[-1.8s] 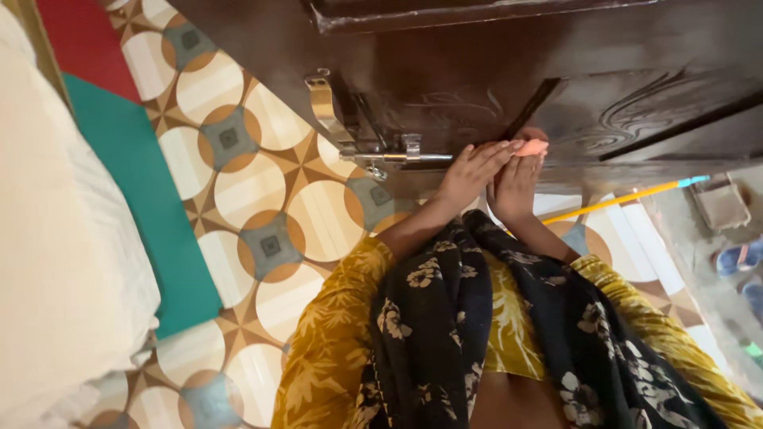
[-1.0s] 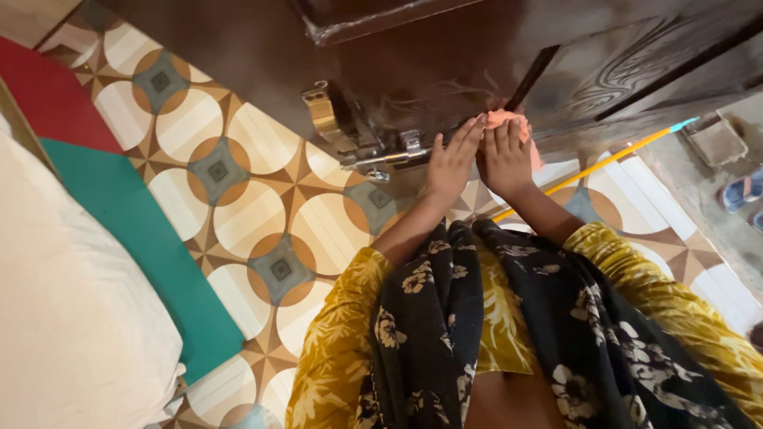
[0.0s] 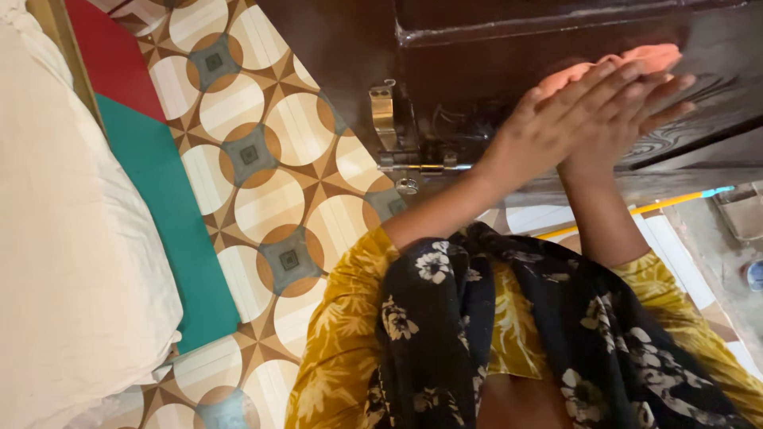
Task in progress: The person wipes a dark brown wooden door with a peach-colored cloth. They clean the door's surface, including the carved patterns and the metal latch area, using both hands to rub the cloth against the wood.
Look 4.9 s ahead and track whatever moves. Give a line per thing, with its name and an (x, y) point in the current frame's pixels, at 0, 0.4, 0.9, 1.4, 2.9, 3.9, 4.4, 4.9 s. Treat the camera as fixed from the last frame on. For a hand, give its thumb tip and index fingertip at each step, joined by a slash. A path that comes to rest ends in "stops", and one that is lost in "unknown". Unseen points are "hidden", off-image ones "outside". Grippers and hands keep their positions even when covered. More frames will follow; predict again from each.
peach-colored cloth: (610, 69) (487, 79) (557, 54) (534, 43) (424, 129) (411, 122) (435, 18) (485, 25)
left hand: (578, 120)/(604, 95) (444, 137)/(458, 91) (535, 110)/(549, 72) (497, 122)/(512, 63) (395, 160)/(375, 144) (408, 156)/(391, 133) (449, 80)/(446, 33) (497, 76)/(499, 30)
right hand: (567, 102)/(611, 80) (461, 121)/(466, 86) (535, 96)/(564, 62) (502, 90)/(540, 53) (395, 148)/(379, 131) (409, 150)/(400, 136) (471, 59)/(472, 19) (514, 55)/(516, 22)

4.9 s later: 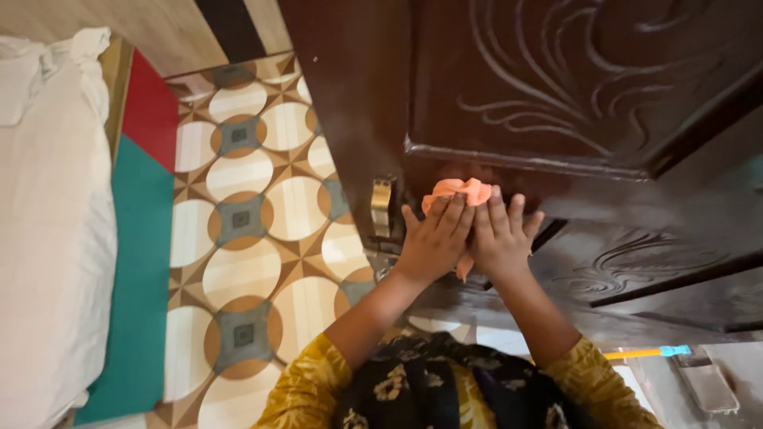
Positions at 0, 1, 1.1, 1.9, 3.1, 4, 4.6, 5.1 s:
peach-colored cloth: (459, 197) (477, 222) (511, 217) (521, 229) (596, 204) (687, 208) (471, 208) (702, 211)
left hand: (465, 234)/(468, 205) (488, 259)/(490, 228) (505, 257)/(513, 227) (494, 257)/(497, 236) (543, 235)/(562, 220) (619, 238)/(660, 226) (456, 234)/(455, 211) (628, 247)/(663, 228)
right hand: (479, 221)/(482, 199) (496, 247)/(496, 247) (518, 250)/(517, 254) (514, 252)/(517, 238) (565, 235)/(605, 220) (629, 238)/(694, 225) (478, 240)/(472, 214) (634, 240)/(704, 228)

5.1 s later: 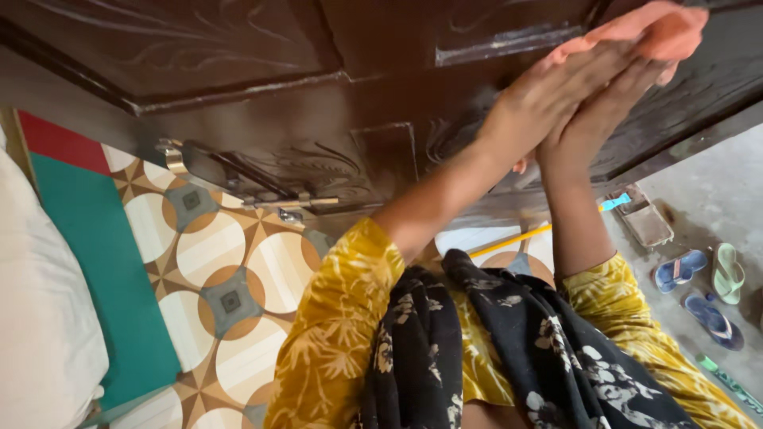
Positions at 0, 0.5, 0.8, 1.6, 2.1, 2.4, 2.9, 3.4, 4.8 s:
peach-colored cloth: (637, 36) (589, 36) (620, 71) (509, 43) (391, 54) (290, 66) (351, 40) (207, 88) (295, 165)
left hand: (561, 98)/(595, 66) (475, 93)/(498, 59) (509, 119)/(534, 100) (498, 107)/(510, 59) (385, 108)/(370, 55) (295, 118)/(240, 72) (340, 71)/(328, 32) (207, 107)/(165, 82) (297, 185)/(291, 163)
right hand: (565, 87)/(636, 57) (483, 92)/(518, 60) (570, 84)/(604, 57) (468, 95)/(493, 48) (380, 95)/(382, 58) (312, 104)/(288, 77) (363, 93)/(366, 56) (226, 120)/(195, 93) (305, 187)/(294, 177)

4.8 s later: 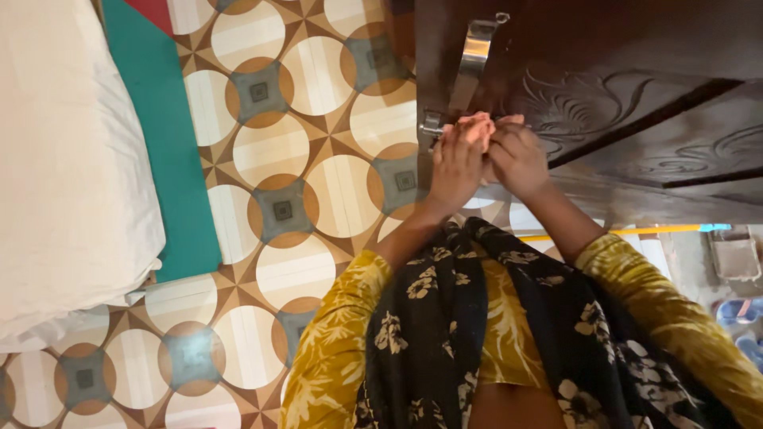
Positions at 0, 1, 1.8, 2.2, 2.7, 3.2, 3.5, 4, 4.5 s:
peach-colored cloth: (484, 131) (452, 154) (429, 134) (412, 132) (396, 185) (370, 191) (359, 189) (379, 132) (486, 48)
left hand: (474, 153)/(480, 128) (460, 179)/(467, 161) (448, 157)/(453, 130) (428, 149)/(426, 125) (391, 182)/(386, 166) (364, 203)/(355, 186) (359, 208)/(343, 185) (373, 146)/(363, 123) (466, 64)/(474, 23)
right hand: (489, 158)/(486, 145) (471, 193)/(466, 184) (454, 168)/(454, 156) (437, 166)/(428, 150) (418, 193)/(402, 175) (371, 208)/(382, 170) (370, 205)/(365, 183) (384, 140)/(384, 125) (476, 63)/(490, 42)

